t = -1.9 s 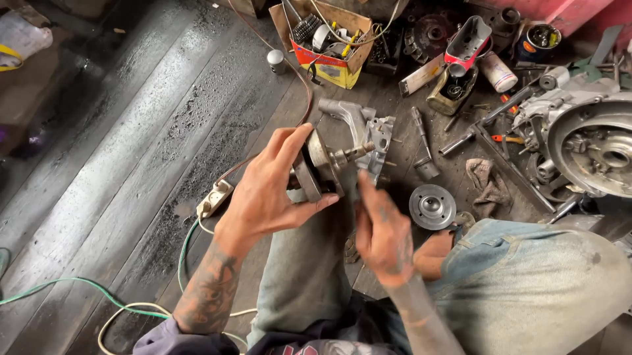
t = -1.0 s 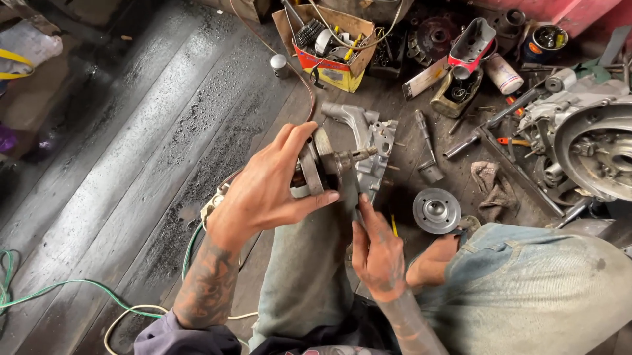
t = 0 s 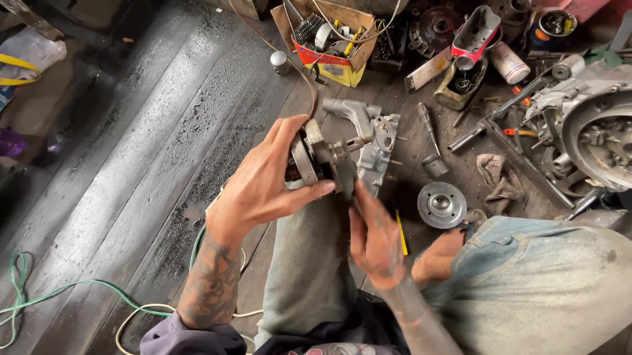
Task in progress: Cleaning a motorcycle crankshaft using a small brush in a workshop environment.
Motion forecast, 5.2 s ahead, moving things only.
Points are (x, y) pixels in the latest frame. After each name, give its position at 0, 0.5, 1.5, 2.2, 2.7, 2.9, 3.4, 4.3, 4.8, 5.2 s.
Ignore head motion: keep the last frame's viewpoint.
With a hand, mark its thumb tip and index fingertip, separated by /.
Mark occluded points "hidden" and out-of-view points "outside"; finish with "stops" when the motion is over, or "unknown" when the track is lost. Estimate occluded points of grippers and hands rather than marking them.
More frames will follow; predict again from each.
metal crankshaft with connecting rod: (318, 156) (314, 155) (329, 171) (341, 177) (336, 173) (338, 175) (337, 172) (327, 168) (326, 160) (339, 180)
metal file with gray handle: (350, 187) (349, 188) (370, 198) (381, 176) (376, 176) (382, 193) (379, 178) (376, 182) (362, 168) (366, 175)
left hand: (330, 186)/(307, 117) (324, 186)/(304, 117) (337, 204)/(318, 134) (330, 213)/(335, 144) (331, 211)/(329, 138) (336, 213)/(331, 139) (337, 212)/(330, 135) (335, 201)/(324, 125) (336, 195)/(322, 121) (329, 221)/(334, 146)
right hand: (354, 214)/(358, 185) (356, 214)/(358, 185) (377, 220)/(379, 186) (393, 214)/(404, 175) (383, 211)/(385, 177) (384, 230)/(392, 200) (379, 207)/(387, 176) (377, 208)/(384, 180) (369, 202)/(369, 167) (375, 220)/(375, 183)

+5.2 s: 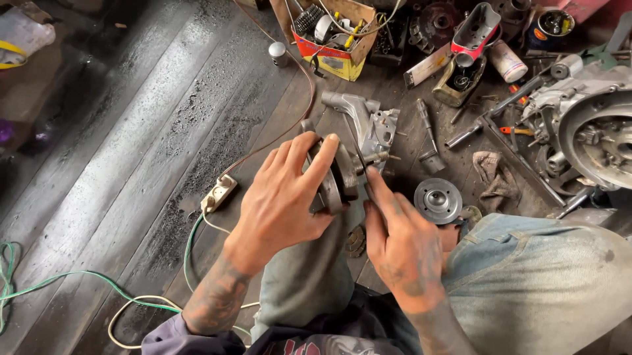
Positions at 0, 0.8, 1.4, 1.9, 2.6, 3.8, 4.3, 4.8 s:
metal crankshaft with connecting rod: (338, 173) (337, 174) (335, 174) (337, 174) (333, 176) (330, 177) (333, 185) (314, 170)
metal file with gray handle: (364, 168) (363, 163) (375, 195) (373, 172) (369, 197) (364, 195) (366, 198) (343, 181)
left hand: (327, 214)/(333, 138) (337, 209)/(327, 138) (335, 209)/(326, 138) (335, 209)/(329, 136) (335, 212)/(328, 139) (341, 209)/(309, 152) (347, 215)/(315, 157) (331, 203)/(291, 140)
right hand: (373, 213)/(373, 176) (375, 202)/(373, 167) (384, 236)/(385, 204) (383, 213)/(382, 177) (373, 233)/(377, 197) (373, 229)/(372, 193) (379, 232)/(375, 196) (356, 220)/(353, 187)

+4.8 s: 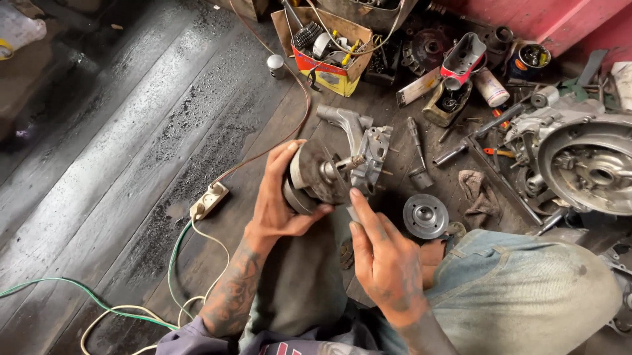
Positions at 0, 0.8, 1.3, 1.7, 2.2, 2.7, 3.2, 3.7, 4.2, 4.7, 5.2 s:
metal crankshaft with connecting rod: (316, 176) (317, 181) (314, 184) (316, 185) (314, 186) (316, 190) (308, 178) (308, 176) (308, 177) (312, 177) (313, 176)
metal file with gray handle: (344, 187) (341, 179) (384, 225) (351, 208) (354, 226) (349, 196) (409, 204) (349, 165) (363, 164) (350, 167) (352, 167)
left hand: (330, 208)/(296, 145) (333, 213)/(302, 151) (322, 217)/(292, 153) (327, 217)/(295, 155) (325, 215)/(294, 155) (329, 220)/(300, 160) (312, 209)/(286, 148) (318, 212)/(289, 144) (318, 214)/(292, 146) stops
right hand: (355, 225)/(354, 192) (354, 214)/(349, 184) (392, 258)/(391, 222) (356, 247)/(355, 206) (361, 264)/(360, 226) (357, 236)/(354, 200) (424, 232)/(414, 202) (356, 163)/(349, 152) (373, 159)/(365, 154) (353, 164)/(352, 162) (353, 164)/(352, 163)

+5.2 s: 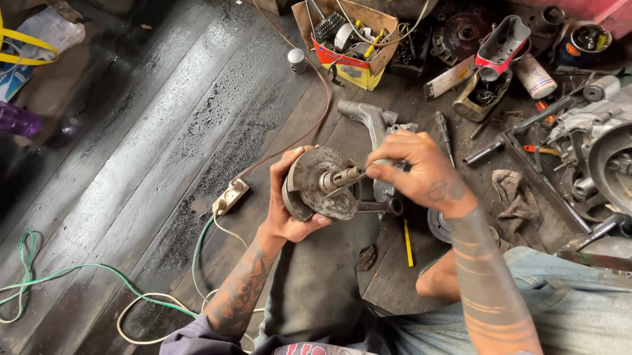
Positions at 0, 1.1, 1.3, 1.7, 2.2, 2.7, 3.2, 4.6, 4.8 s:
metal crankshaft with connecting rod: (321, 183) (318, 183) (322, 182) (322, 186) (323, 193) (324, 187) (324, 185) (356, 187) (379, 181)
metal file with gray handle: (365, 174) (374, 168) (376, 168) (468, 138) (484, 147) (382, 183) (407, 164) (431, 186) (439, 189)
left hand: (329, 225)/(302, 152) (330, 222)/(300, 151) (333, 224)/(303, 151) (331, 220)/(301, 155) (333, 227)/(299, 161) (336, 220)/(302, 156) (338, 223)/(308, 154) (174, 194)/(157, 164) (171, 190)/(156, 171)
right hand: (366, 170)/(366, 168) (374, 167)/(375, 161) (377, 166)/(380, 164) (475, 133)/(466, 139) (493, 160)/(472, 169) (387, 193)/(384, 177) (414, 172)/(413, 158) (407, 172)/(438, 166) (436, 164)/(458, 168)

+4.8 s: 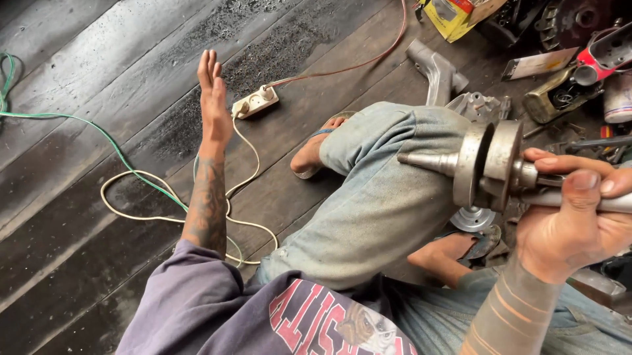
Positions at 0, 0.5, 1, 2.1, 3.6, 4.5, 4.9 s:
metal crankshaft with connecting rod: (491, 166) (475, 161) (465, 154) (447, 143) (448, 139) (431, 139) (412, 112)
metal file with gray handle: (568, 200) (564, 197) (551, 188) (539, 165) hidden (407, 229) (407, 229)
small yellow brush: (425, 226) (425, 226) (425, 226) (425, 226) (425, 226) (422, 202) (471, 191)
left hand: (221, 80)/(207, 51) (315, 135)/(313, 115) (281, 75)/(264, 20) (442, 163)/(450, 117) (434, 142)/(443, 95) (432, 143)/(429, 91) (402, 108)/(413, 62)
right hand: (587, 174)/(606, 187) (560, 167)/(597, 183) (546, 159)/(582, 176) (577, 176)/(532, 178) (385, 217)/(384, 227) (414, 212)/(418, 214) (464, 198)/(457, 197)

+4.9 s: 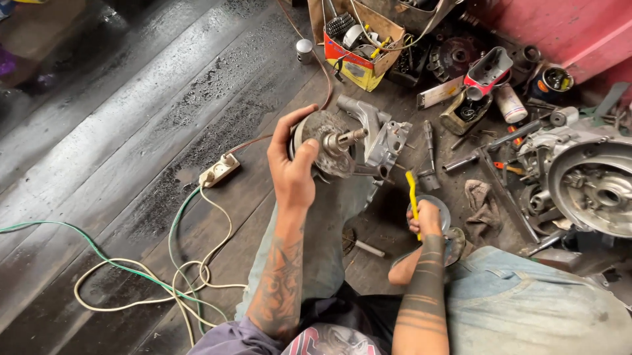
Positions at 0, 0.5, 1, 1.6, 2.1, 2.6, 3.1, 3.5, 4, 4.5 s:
metal crankshaft with connecting rod: (326, 145) (334, 138) (328, 145) (324, 149) (327, 144) (335, 146) (337, 149) (334, 147) (338, 147) (340, 153)
small yellow brush: (414, 199) (437, 87) (470, 5) (432, 94) (379, 129) (418, 118) (411, 125) (407, 124) (419, 113) (426, 125)
left hand: (317, 144)/(314, 110) (321, 128)/(323, 105) (307, 136)/(315, 109) (306, 140)/(310, 117) (320, 138)/(316, 108) (331, 140)/(328, 111) (331, 142)/(329, 114) (328, 140)/(325, 113) (333, 141)/(327, 114) (333, 149)/(333, 116)
right hand: (417, 208)/(411, 209) (451, 108)/(444, 97) (504, 6)/(476, 33) (402, 128)/(420, 117) (372, 155)/(390, 147) (406, 137)/(424, 130) (395, 143)/(414, 132) (385, 150)/(404, 143) (399, 130)/(417, 128) (396, 151)/(417, 142)

